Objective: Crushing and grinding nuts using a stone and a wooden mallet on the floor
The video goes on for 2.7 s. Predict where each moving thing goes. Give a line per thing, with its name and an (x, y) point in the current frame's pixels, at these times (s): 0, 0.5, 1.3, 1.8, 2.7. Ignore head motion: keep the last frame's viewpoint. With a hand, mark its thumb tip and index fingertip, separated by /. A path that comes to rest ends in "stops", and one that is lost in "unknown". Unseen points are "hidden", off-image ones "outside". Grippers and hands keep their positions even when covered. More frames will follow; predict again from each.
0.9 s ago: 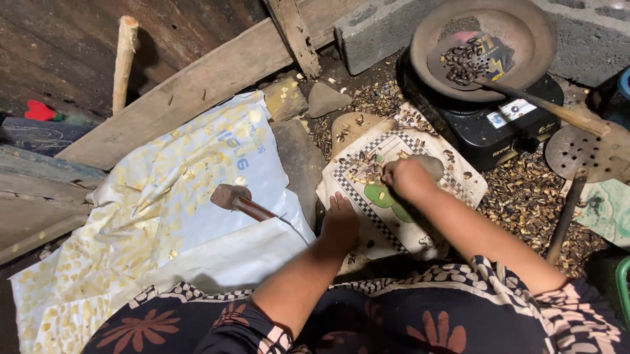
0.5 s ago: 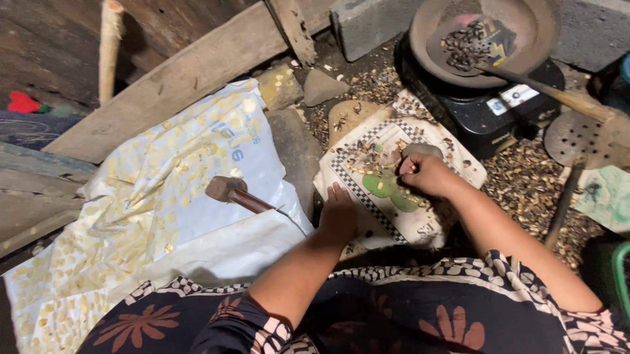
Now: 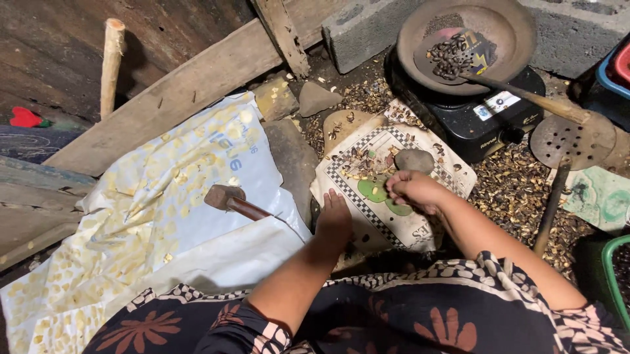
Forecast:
left hand: (344, 208)/(340, 194) (346, 191)/(346, 202) (338, 175)/(339, 168) (343, 172)/(341, 174) (341, 166)/(354, 160)
right hand: (392, 192)/(389, 189) (362, 182)/(362, 180) (365, 181)/(369, 184) (361, 178)/(365, 176) (420, 139)/(415, 139)

